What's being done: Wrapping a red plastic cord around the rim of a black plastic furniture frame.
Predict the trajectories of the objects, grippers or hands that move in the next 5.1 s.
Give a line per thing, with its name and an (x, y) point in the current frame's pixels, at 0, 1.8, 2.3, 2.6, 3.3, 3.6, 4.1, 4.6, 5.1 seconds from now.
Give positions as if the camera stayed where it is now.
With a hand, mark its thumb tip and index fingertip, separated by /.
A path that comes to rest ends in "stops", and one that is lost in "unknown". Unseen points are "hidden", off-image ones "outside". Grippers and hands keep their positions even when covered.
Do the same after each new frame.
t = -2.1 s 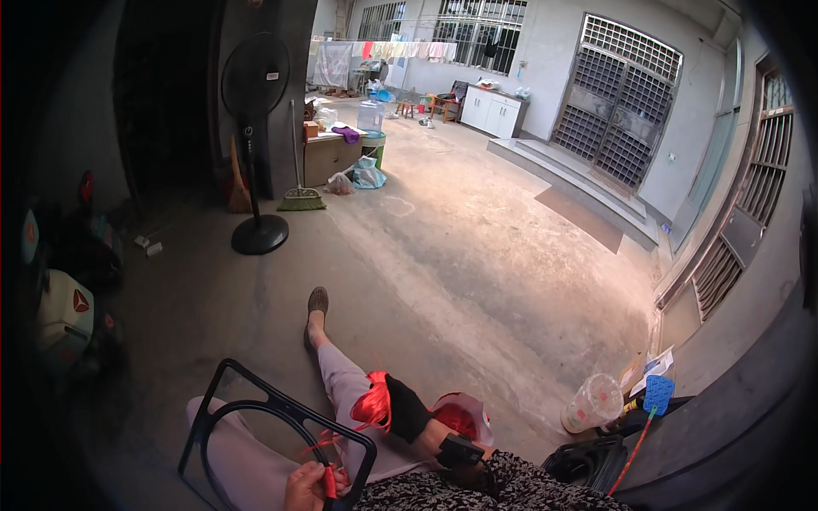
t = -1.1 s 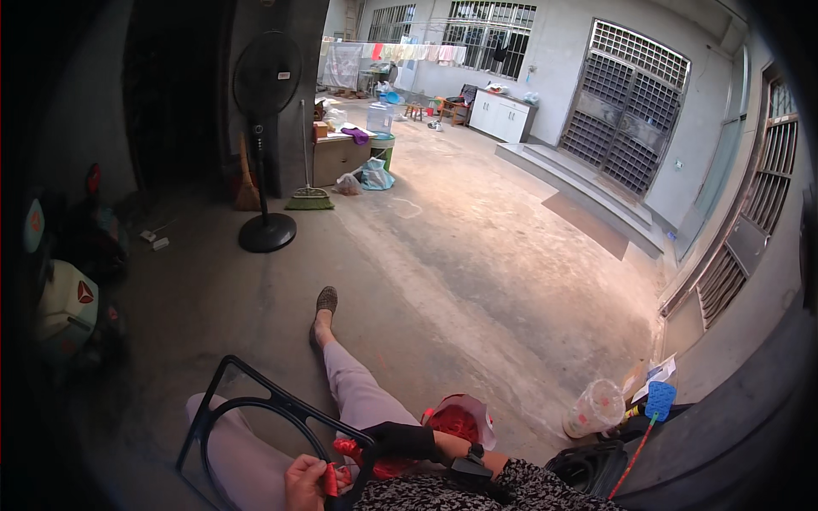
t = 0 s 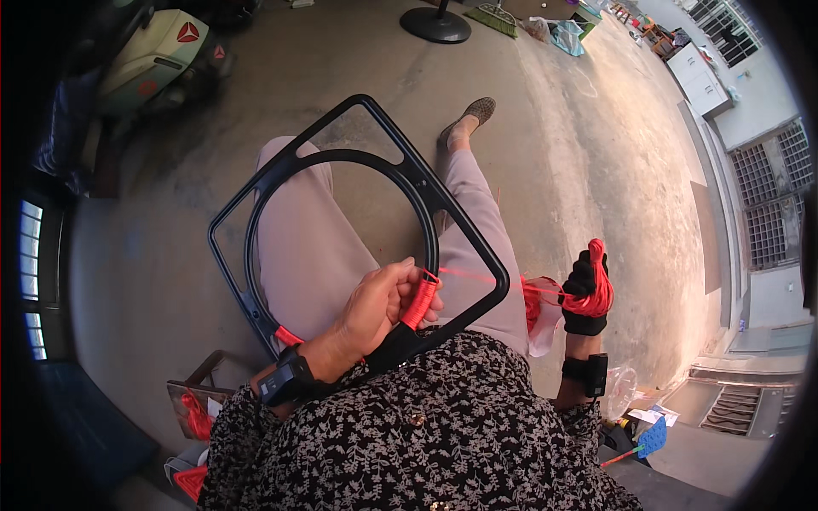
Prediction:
bundle of red plastic cord: (597, 286) (587, 278) (444, 270) (435, 273) (578, 282) (572, 283) (457, 274) (423, 249) (560, 280)
left hand: (404, 259)/(434, 286) (421, 264)/(425, 272) (419, 275)/(425, 276) (407, 259)/(432, 276) (415, 263)/(429, 278) (420, 266)/(425, 273) (421, 278)/(425, 284) (409, 264)/(430, 280) (420, 268)/(428, 278)
right hand: (601, 260)/(591, 257) (599, 250)/(576, 242) (456, 276)/(444, 235) (439, 262)/(428, 230) (591, 253)/(568, 251) (581, 258)/(556, 254) (468, 267)/(449, 249) (468, 210)/(442, 207) (582, 249)/(561, 252)

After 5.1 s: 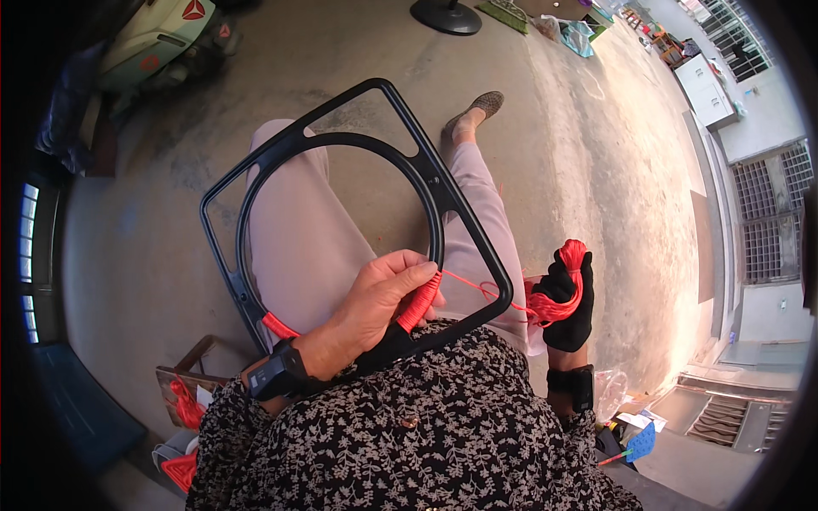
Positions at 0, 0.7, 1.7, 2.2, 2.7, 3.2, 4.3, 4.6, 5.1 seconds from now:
bundle of red plastic cord: (566, 285) (438, 265) (528, 312) (544, 300) (582, 274) (454, 274) (589, 276) (591, 277) (447, 271)
left hand: (425, 266)/(433, 277) (430, 272)/(438, 282) (429, 263)/(446, 278) (429, 289)/(438, 299) (428, 278)/(428, 289) (424, 280)/(421, 285) (403, 264)/(431, 286) (419, 275)/(424, 284) (429, 293)/(420, 289)
right hand: (591, 256)/(569, 257) (449, 253)/(436, 220) (544, 272)/(521, 285) (567, 262)/(537, 263) (604, 255)/(586, 247) (463, 279)/(444, 240) (600, 254)/(591, 260) (604, 254)/(585, 252) (448, 268)/(437, 243)

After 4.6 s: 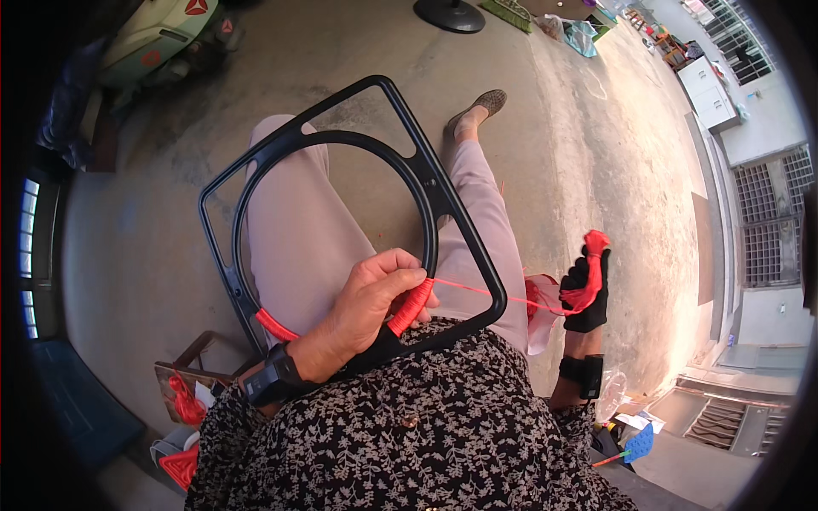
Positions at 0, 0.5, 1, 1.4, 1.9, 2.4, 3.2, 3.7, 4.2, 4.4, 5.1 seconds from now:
black plastic frame with round opening: (345, 226) (344, 225) (341, 225) (343, 223) (351, 216) (376, 213) (372, 209) (327, 238) (337, 236) (346, 229) (349, 231)
bundle of red plastic cord: (591, 275) (447, 266) (432, 270) (431, 266) (484, 202) (587, 321) (453, 282) (404, 277) (571, 272) (512, 276) (435, 278)
left hand: (418, 270)/(423, 278) (429, 288)/(420, 283) (425, 282)/(427, 276) (403, 260)/(424, 268) (407, 253)/(428, 270) (418, 263)/(434, 285) (424, 281)/(422, 285) (388, 282)/(409, 289) (408, 284)/(419, 292) (415, 276)/(419, 281) (412, 276)/(430, 277)
right hand: (604, 252)/(585, 250) (447, 263)/(437, 238) (447, 267)/(438, 233) (450, 247)/(435, 235) (511, 175)/(491, 170) (596, 288)/(582, 289) (462, 282)/(441, 253) (428, 258)/(412, 242) (562, 254)/(560, 255) (523, 267)/(506, 260) (451, 284)/(444, 247)

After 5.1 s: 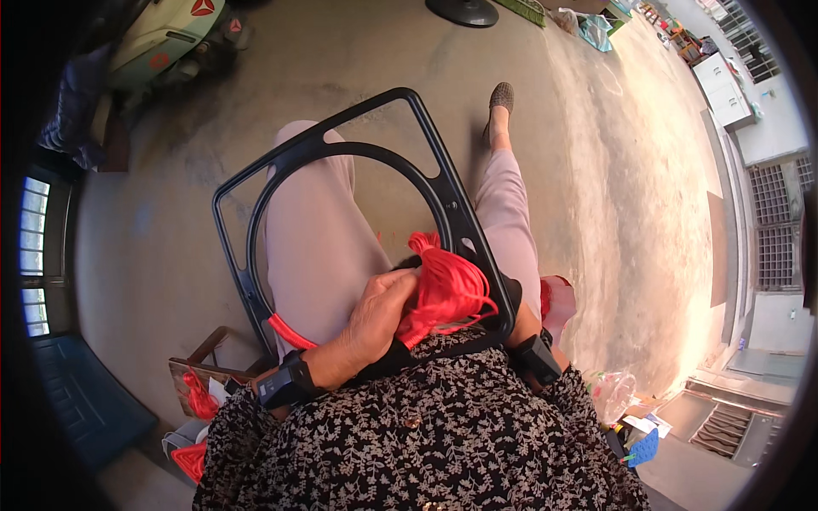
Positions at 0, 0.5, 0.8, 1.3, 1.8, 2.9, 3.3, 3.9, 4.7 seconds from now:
bundle of red plastic cord: (445, 285) (574, 281) (573, 301) (521, 288) (442, 292) (619, 306) (563, 282) (447, 302) (603, 301)
right hand: (461, 292)/(455, 252) (580, 248)/(561, 252) (593, 275)/(573, 271) (533, 285)/(519, 265) (452, 298)/(438, 249) (628, 286)/(610, 278) (572, 280)/(561, 257) (452, 289)/(435, 259) (617, 276)/(604, 275)

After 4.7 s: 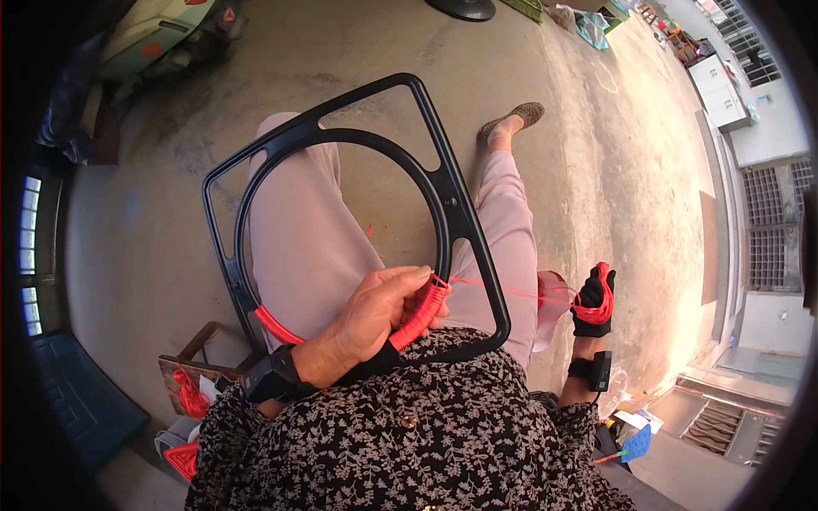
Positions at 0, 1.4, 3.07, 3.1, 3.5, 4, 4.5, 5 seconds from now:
bundle of red plastic cord: (598, 296) (497, 217) (486, 213) (498, 216) (586, 290) (573, 286) (473, 318) (503, 291)
left hand: (422, 269)/(443, 289) (424, 277)/(445, 289) (421, 272)/(448, 282) (423, 273)/(448, 284) (429, 267)/(450, 282) (436, 283)/(445, 293) (432, 285)/(432, 291) (446, 286)/(446, 290)
right hand: (611, 271)/(599, 271) (519, 224)/(501, 210) (496, 215)/(476, 198) (513, 216)/(491, 201) (593, 269)/(577, 260) (589, 262)/(566, 263) (485, 334)/(460, 297) (522, 268)/(506, 236)

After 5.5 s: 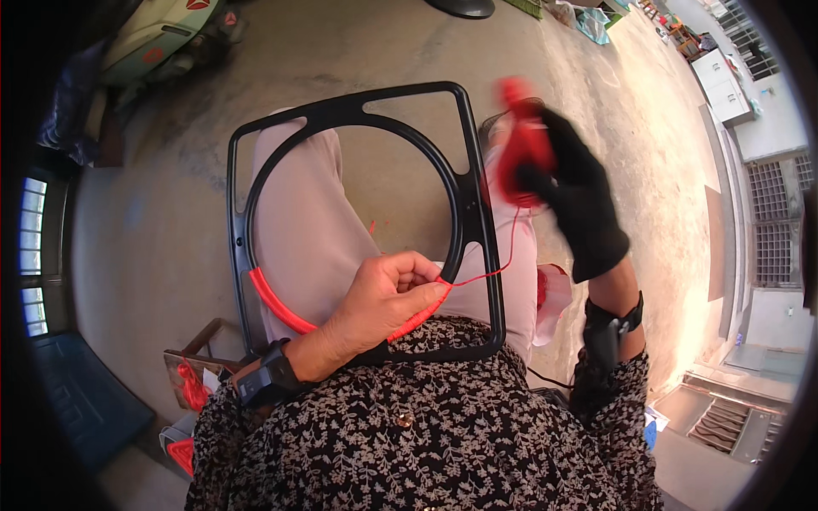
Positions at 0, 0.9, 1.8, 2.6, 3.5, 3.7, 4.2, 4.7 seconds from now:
bundle of red plastic cord: (524, 147) (442, 305) (469, 157) (434, 313) (631, 270) (643, 241) (415, 261) (442, 306)
left hand: (439, 287)/(441, 285) (439, 264)/(441, 276) (449, 282)/(445, 284) (449, 271)/(452, 281) (442, 265)/(444, 275) (440, 268)/(441, 275) (442, 276)/(434, 271) (441, 269)/(449, 271)
right hand: (542, 155)/(538, 127) (471, 320)/(471, 274) (507, 179)/(507, 144) (469, 314)/(461, 281) (649, 263)/(641, 247) (650, 229)/(641, 214) (433, 235)/(413, 215) (464, 311)/(453, 271)

